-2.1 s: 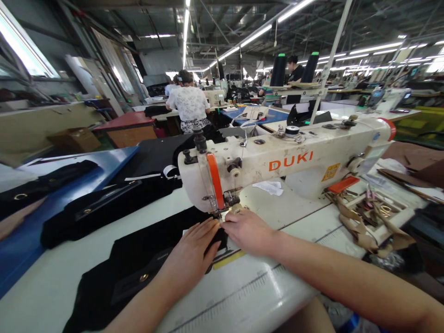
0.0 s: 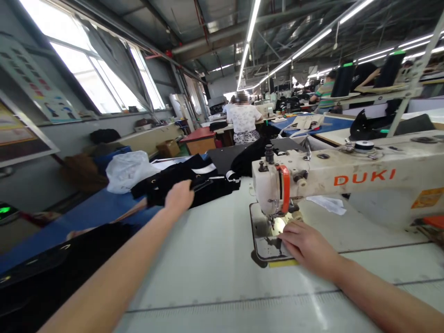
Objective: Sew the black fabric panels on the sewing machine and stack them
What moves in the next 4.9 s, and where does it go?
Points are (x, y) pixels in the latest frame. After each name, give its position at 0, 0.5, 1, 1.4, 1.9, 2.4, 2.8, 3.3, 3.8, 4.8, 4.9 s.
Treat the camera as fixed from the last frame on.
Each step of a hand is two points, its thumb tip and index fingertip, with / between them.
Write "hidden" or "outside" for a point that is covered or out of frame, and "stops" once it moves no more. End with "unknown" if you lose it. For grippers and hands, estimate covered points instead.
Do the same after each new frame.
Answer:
black fabric panel: (52, 273) outside outside (117, 305) (217, 254) (224, 248) (223, 250) (231, 261) (225, 264) (224, 256) (223, 256)
white label strip: hidden hidden hidden hidden (327, 200) (327, 200) (328, 200) (301, 254) (261, 234) (258, 236) (257, 235)
right hand: (284, 240)/(280, 246) (285, 249)/(277, 249) (286, 248)/(278, 249) (285, 244)/(279, 249) (341, 211)/(332, 209) (344, 208)/(340, 212) (343, 207)/(336, 209) (320, 249)/(321, 258) (282, 273)/(274, 265) (281, 262)/(275, 261) (279, 252)/(276, 251)

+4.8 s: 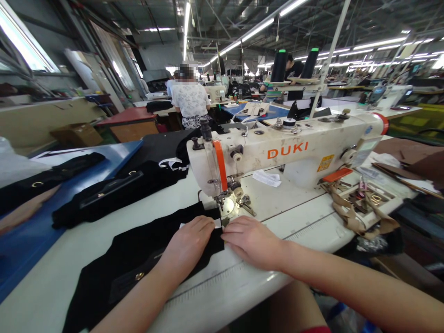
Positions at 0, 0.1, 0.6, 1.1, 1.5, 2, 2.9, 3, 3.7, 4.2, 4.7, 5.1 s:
black fabric panel: (147, 262) (147, 262) (146, 262) (157, 245) (156, 253) (156, 254) (160, 239) (161, 239) (164, 234) (131, 275) (33, 175) (107, 195)
white label strip: (203, 225) (202, 224) (200, 228) (205, 215) (205, 224) (206, 224) (205, 215) (205, 214) (203, 209) (190, 236) (111, 137) (167, 164)
left hand: (207, 230)/(216, 230) (207, 230)/(216, 230) (213, 239)/(219, 227) (218, 224)/(222, 213) (218, 233)/(222, 221) (220, 235)/(224, 221) (220, 222)/(224, 212) (220, 222)/(224, 212) (220, 216)/(221, 206) (169, 293)/(171, 249) (96, 173)/(89, 168) (54, 256)/(46, 233)
right hand: (226, 243)/(221, 243) (225, 234)/(222, 234) (225, 229)/(225, 230) (227, 215)/(228, 218) (225, 221)/(226, 222) (228, 216)/(228, 217) (230, 215)/(228, 217) (230, 216)/(228, 219) (231, 215)/(231, 218) (232, 220)/(228, 225) (230, 222)/(225, 229) (231, 225)/(224, 227)

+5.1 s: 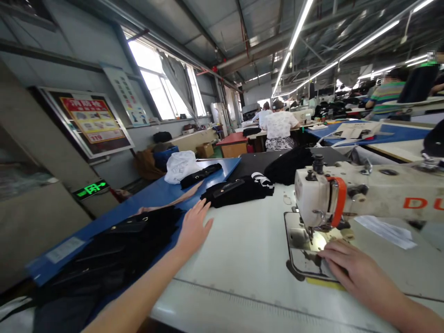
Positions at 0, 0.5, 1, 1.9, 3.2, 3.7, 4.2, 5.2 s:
black fabric panel: (111, 254) (104, 259) (111, 259) (212, 260) (253, 243) (259, 248) stops
white label strip: hidden hidden hidden hidden (385, 223) (390, 228) (313, 267) (311, 249)
left hand: (209, 217)/(207, 203) (140, 228)/(139, 235) (121, 224)/(116, 230) (255, 265)/(259, 269) (300, 262)/(300, 241) (303, 262)/(304, 238) (301, 267)/(307, 262) (304, 251)/(314, 255)
right hand: (326, 259)/(315, 257) (327, 260)/(315, 258) (326, 259)/(315, 258) (327, 255)/(316, 259) (403, 237)/(406, 243) (400, 247)/(394, 250) (318, 270)/(322, 274) (321, 278)/(313, 272)

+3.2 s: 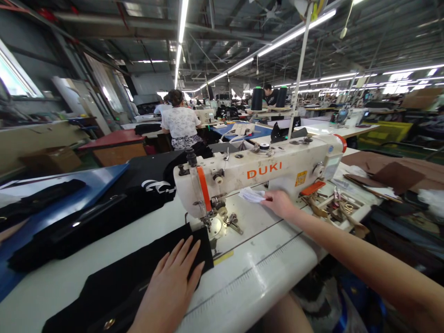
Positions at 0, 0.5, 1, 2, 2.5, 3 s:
black fabric panel: (130, 289) (130, 294) (123, 304) (132, 295) (135, 284) (134, 284)
white label strip: (254, 196) (253, 199) (204, 266) (207, 246) stops
left hand: (199, 266)/(200, 243) (196, 267)/(196, 241) (187, 278)/(197, 266) (200, 253)/(210, 251) stops
right hand: (262, 202)/(264, 205) (259, 210)/(257, 214) (210, 265)/(215, 265) (214, 270)/(210, 268) (214, 269)/(210, 268) (214, 252)/(212, 250)

